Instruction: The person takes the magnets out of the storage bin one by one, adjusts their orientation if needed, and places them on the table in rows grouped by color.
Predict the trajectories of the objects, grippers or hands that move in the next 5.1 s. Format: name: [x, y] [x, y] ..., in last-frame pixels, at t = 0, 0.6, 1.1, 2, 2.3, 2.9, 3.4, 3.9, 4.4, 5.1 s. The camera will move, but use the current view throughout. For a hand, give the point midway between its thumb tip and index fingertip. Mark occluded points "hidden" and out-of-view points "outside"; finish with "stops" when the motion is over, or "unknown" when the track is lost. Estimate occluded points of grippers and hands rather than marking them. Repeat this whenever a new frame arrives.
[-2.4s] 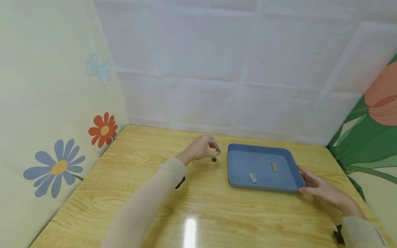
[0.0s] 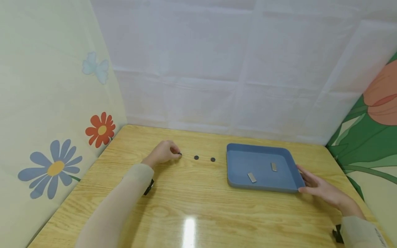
left hand: [173, 156] [173, 156] [174, 154] [206, 149] [217, 152] [236, 161] [243, 168] [246, 177] stops

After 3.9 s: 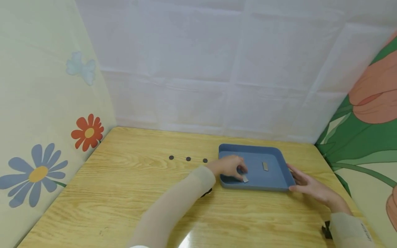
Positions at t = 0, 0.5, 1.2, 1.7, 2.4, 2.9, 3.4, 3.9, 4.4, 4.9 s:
silver rectangular magnet: [244, 178] [244, 178] [246, 176] [248, 168] [235, 163] [218, 155] [206, 157] [203, 168] [202, 172] [203, 171]
left hand: [239, 177] [236, 178] [238, 177] [239, 169] [226, 163] [210, 158] [199, 160] [196, 169] stops

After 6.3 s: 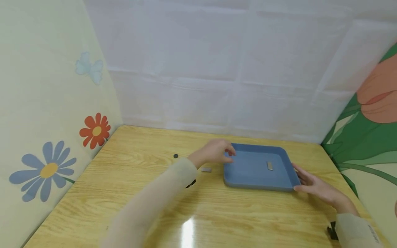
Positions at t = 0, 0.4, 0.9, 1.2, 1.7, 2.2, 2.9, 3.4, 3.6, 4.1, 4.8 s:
left hand: [228, 160] [241, 161] [252, 163] [258, 165] [265, 168] [266, 171] [263, 169] [263, 167] [263, 168] [263, 169] [263, 163]

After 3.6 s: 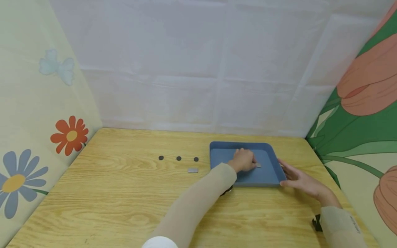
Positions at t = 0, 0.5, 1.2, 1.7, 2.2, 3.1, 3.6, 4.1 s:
silver rectangular magnet: [257, 165] [258, 165] [259, 160] [255, 152] [250, 146] [222, 143] [199, 147] [175, 151]
left hand: [251, 165] [251, 166] [250, 161] [247, 153] [242, 148] [213, 145] [191, 149] [168, 155]

